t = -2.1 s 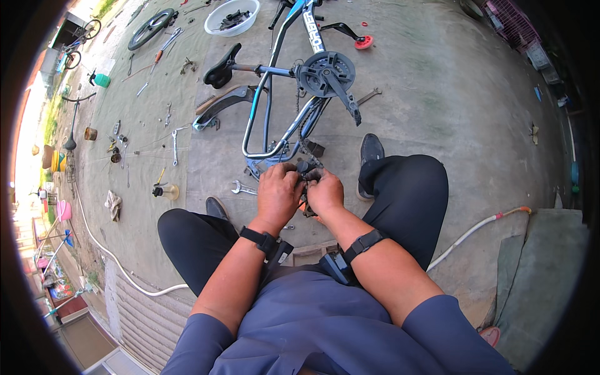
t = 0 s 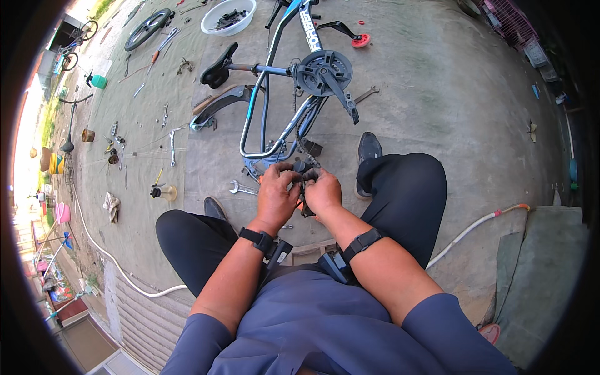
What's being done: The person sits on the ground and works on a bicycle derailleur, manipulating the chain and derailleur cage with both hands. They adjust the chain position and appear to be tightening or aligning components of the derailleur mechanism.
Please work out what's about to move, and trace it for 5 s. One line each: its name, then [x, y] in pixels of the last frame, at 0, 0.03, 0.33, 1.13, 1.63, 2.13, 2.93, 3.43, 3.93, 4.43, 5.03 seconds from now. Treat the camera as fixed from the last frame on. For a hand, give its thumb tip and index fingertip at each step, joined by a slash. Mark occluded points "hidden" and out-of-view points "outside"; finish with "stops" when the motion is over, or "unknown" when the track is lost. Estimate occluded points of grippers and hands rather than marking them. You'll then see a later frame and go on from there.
left hand: [296, 185]/[298, 175] [297, 185]/[298, 175] [299, 186]/[301, 177] [299, 185]/[297, 175] [298, 185]/[299, 176] [298, 185]/[296, 173] [298, 187]/[297, 174] [294, 187]/[288, 183] [292, 185]/[289, 179] [292, 182]/[289, 172] [290, 174]/[290, 158]

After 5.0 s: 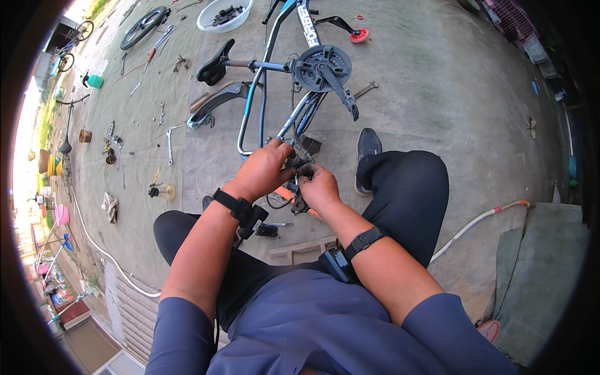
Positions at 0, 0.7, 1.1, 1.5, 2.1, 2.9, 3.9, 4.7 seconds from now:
left hand: [289, 171]/[289, 155] [291, 169]/[287, 154] [288, 169]/[280, 157] [286, 170]/[283, 170] [287, 175]/[286, 178] [284, 172]/[284, 167] [285, 184]/[284, 183] [283, 180]/[282, 177]

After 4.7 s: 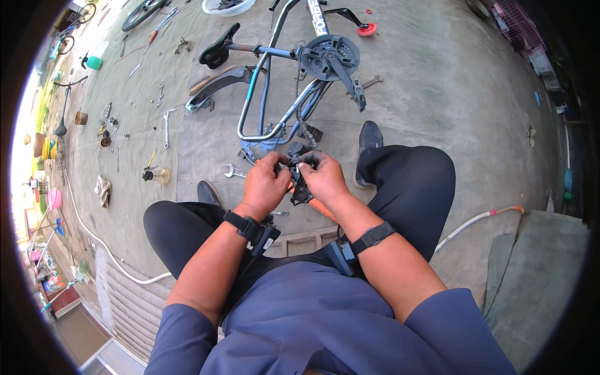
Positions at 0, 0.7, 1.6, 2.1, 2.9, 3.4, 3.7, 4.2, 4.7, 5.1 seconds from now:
left hand: [284, 167]/[283, 164] [291, 165]/[290, 156] [290, 165]/[288, 156] [285, 162]/[282, 155] [289, 170]/[285, 164] [281, 159]/[274, 143] [278, 156]/[270, 149] [287, 166]/[281, 166] [288, 165]/[281, 169] [289, 166]/[284, 170]

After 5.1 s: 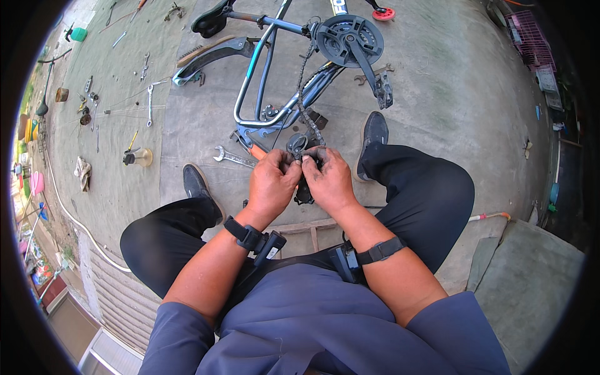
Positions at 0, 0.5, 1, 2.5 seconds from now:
left hand: [296, 162]/[289, 167] [294, 165]/[287, 160] [290, 164]/[292, 152] [292, 151]/[288, 144]

